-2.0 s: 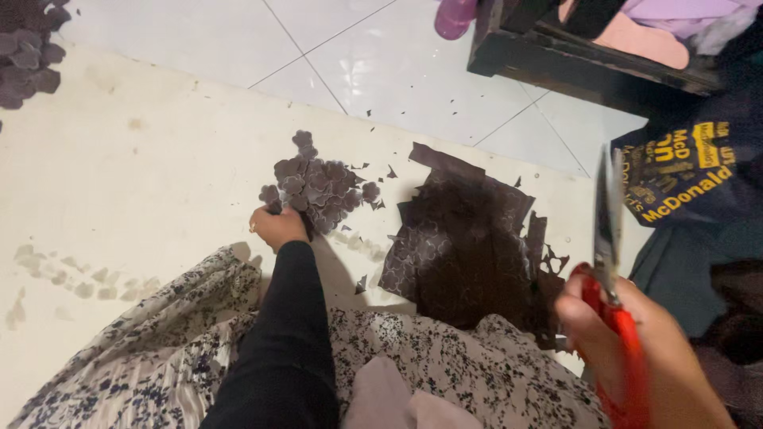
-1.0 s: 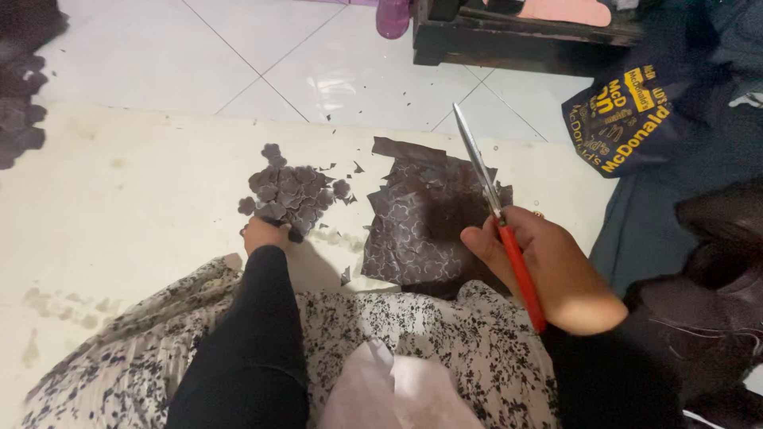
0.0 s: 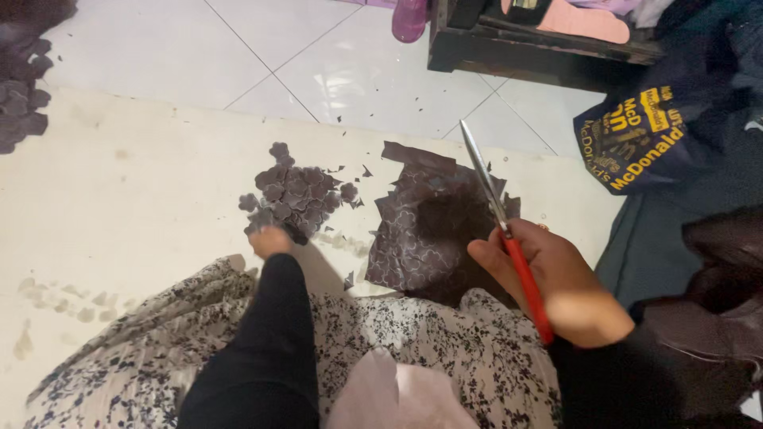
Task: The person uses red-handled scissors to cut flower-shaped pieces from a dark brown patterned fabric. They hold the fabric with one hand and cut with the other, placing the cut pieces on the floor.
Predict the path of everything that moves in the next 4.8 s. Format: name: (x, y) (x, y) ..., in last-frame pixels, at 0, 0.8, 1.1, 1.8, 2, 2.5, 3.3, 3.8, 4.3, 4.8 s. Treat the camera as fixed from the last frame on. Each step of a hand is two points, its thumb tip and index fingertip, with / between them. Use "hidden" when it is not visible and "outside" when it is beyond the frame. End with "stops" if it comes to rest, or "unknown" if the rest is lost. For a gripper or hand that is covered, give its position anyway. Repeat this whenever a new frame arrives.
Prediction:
red-handled scissors: (505, 234) (573, 189) (691, 217) (553, 226) (554, 226) (556, 238) (559, 247) (582, 252) (585, 255) (570, 251)
small brown fabric piece with flower outlines: (284, 231) (473, 100) (585, 157) (514, 101) (516, 95) (538, 122) (547, 145) (560, 135) (556, 120) (546, 133)
left hand: (256, 215)/(252, 224) (452, 100)/(460, 71) (551, 170)/(560, 162) (541, 130)/(535, 133) (538, 124)/(528, 126) (565, 161)/(547, 150) (578, 178)/(570, 158) (586, 172)/(574, 164) (580, 161)/(571, 156) (576, 164)/(582, 138)
right hand: (470, 245)/(496, 269) (519, 199)/(513, 207) (597, 214)/(613, 220) (509, 242)/(505, 253) (526, 232)/(507, 245) (538, 249)/(512, 264) (543, 250)/(513, 276) (564, 256)/(541, 287) (571, 263)/(554, 301) (556, 272)/(535, 289)

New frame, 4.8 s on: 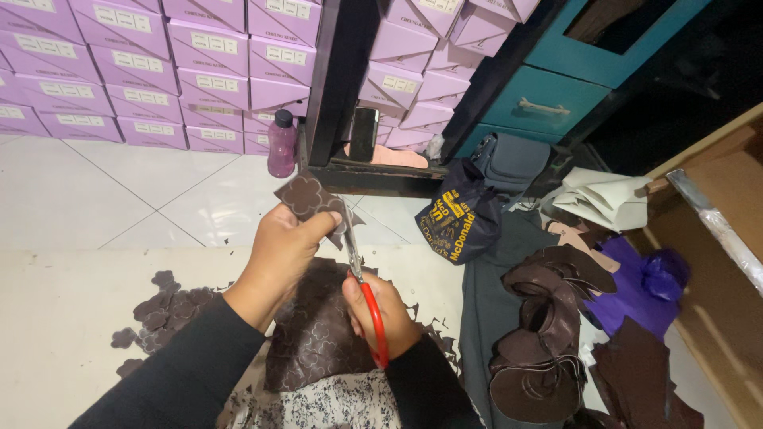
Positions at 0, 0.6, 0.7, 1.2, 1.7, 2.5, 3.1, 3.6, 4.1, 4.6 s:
red-handled scissors: (356, 269) (355, 273) (356, 272) (378, 271) (379, 272) (387, 278) (385, 280) (387, 282) stops
small brown fabric piece with flower outlines: (316, 203) (313, 210) (313, 212) (346, 236) (354, 244) (361, 252) (343, 241) (342, 237) (342, 229) (341, 222)
left hand: (335, 216)/(335, 203) (333, 223)/(331, 210) (334, 222)/(333, 212) (364, 235)/(365, 235) (369, 239)/(370, 250) (378, 246)/(376, 262) (360, 239)/(352, 232) (359, 239)/(353, 232) (362, 234)/(360, 226) (357, 235)/(357, 224)
right hand: (349, 281)/(348, 302) (345, 281)/(348, 308) (349, 281)/(345, 304) (371, 275)/(357, 298) (371, 274)/(349, 294) (379, 277)/(361, 299) (376, 285)/(376, 315) (378, 287)/(379, 316) (383, 286)/(386, 317) (384, 281)/(383, 317)

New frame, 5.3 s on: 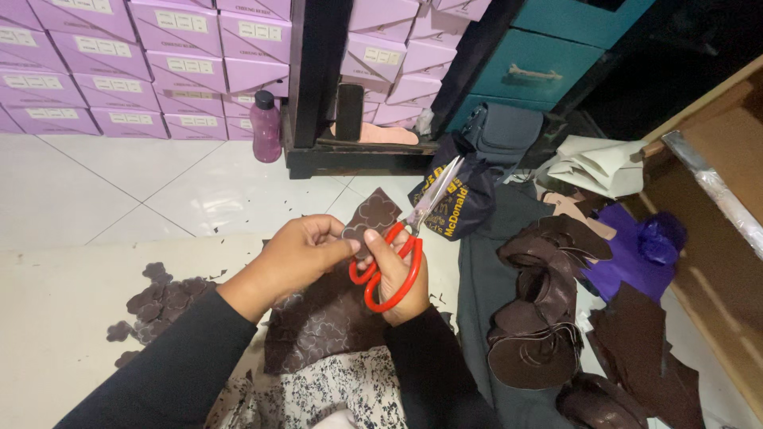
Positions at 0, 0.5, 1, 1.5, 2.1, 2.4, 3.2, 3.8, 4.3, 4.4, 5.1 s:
red-handled scissors: (411, 226) (350, 243) (345, 242) (344, 241) (340, 244) (340, 244) (362, 248) (366, 246) (367, 246) (369, 246) (354, 248)
small brown fabric piece with flower outlines: (371, 222) (334, 183) (327, 169) (326, 165) (323, 166) (317, 167) (330, 189) (334, 195) (334, 194) (333, 193) (333, 180)
left hand: (354, 247)/(353, 246) (322, 203)/(322, 189) (317, 191)/(313, 177) (317, 189)/(314, 173) (311, 189)/(308, 171) (314, 191)/(311, 177) (337, 205)/(332, 199) (347, 206)/(340, 212) (348, 203)/(337, 213) (347, 203)/(338, 209) (330, 198)/(328, 185)
right hand: (372, 231)/(374, 237) (332, 255)/(335, 278) (334, 251)/(335, 280) (335, 247)/(335, 277) (330, 250)/(337, 281) (331, 252)/(335, 280) (357, 255)/(351, 280) (354, 248)/(352, 277) (355, 248)/(352, 277) (358, 247)/(354, 276) (346, 257)/(339, 278)

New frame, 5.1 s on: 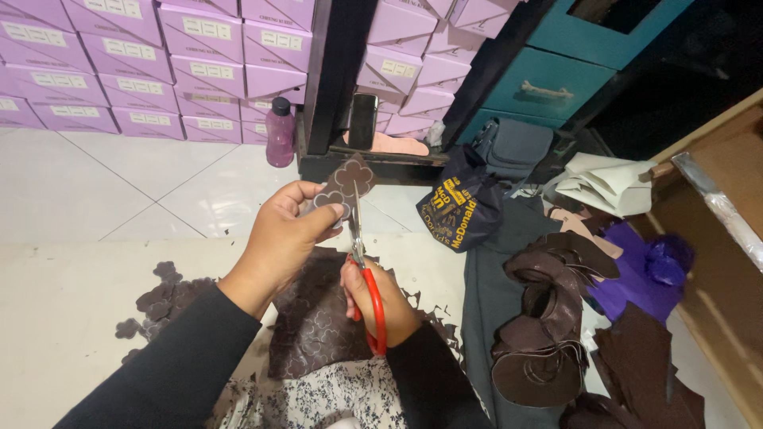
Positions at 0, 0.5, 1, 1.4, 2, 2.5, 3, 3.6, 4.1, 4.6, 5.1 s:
small brown fabric piece with flower outlines: (342, 191) (350, 192) (351, 190) (347, 189) (344, 190) (342, 191) (333, 194) (339, 204) (342, 206) (356, 200) (352, 198)
left hand: (339, 208)/(337, 195) (346, 208)/(345, 196) (346, 208)/(341, 198) (339, 206)/(337, 194) (332, 203)/(335, 207) (327, 201)/(332, 200) (316, 197)/(320, 197) (322, 206)/(328, 207) (325, 206)/(325, 199) (339, 214)/(336, 212) (339, 209)/(339, 213)

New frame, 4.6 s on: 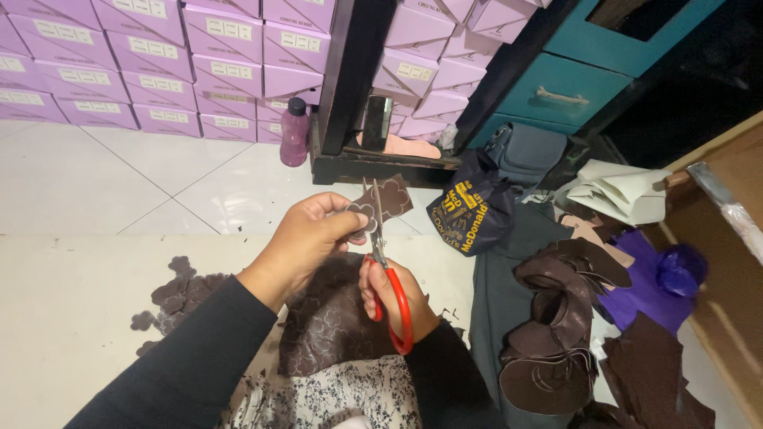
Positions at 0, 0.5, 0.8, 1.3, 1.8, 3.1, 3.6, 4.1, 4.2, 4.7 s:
small brown fabric piece with flower outlines: (379, 205) (375, 204) (373, 199) (369, 196) (363, 203) (357, 211) (366, 217) stops

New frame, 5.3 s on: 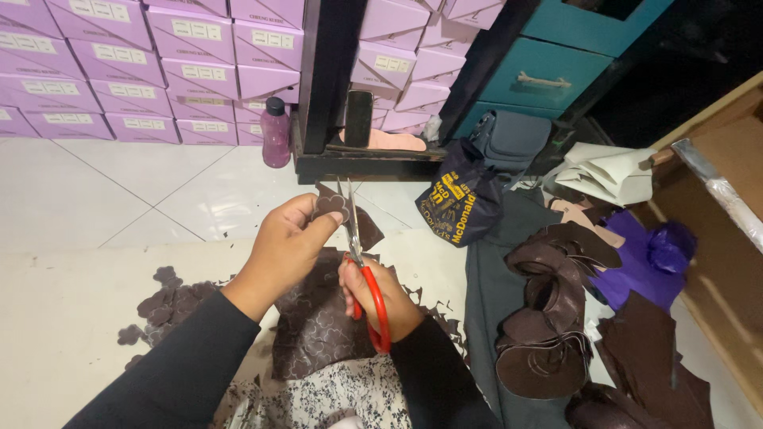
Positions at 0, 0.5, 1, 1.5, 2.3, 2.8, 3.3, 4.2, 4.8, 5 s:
left hand: (337, 216)/(344, 220) (340, 214)/(349, 217) (342, 210)/(351, 212) (343, 210)/(352, 212) (345, 214)/(353, 217) (338, 214)/(350, 209) (332, 220)/(344, 218) (329, 215)/(334, 219) (329, 211)/(334, 211) (336, 212)/(338, 205)
right hand: (348, 266)/(342, 285) (353, 261)/(350, 285) (359, 263)/(350, 284) (356, 260)/(357, 286) (360, 261)/(357, 284) (361, 263)/(359, 287) (355, 272)/(354, 291) (353, 269)/(354, 288) (354, 268)/(358, 290) (357, 265)/(354, 283)

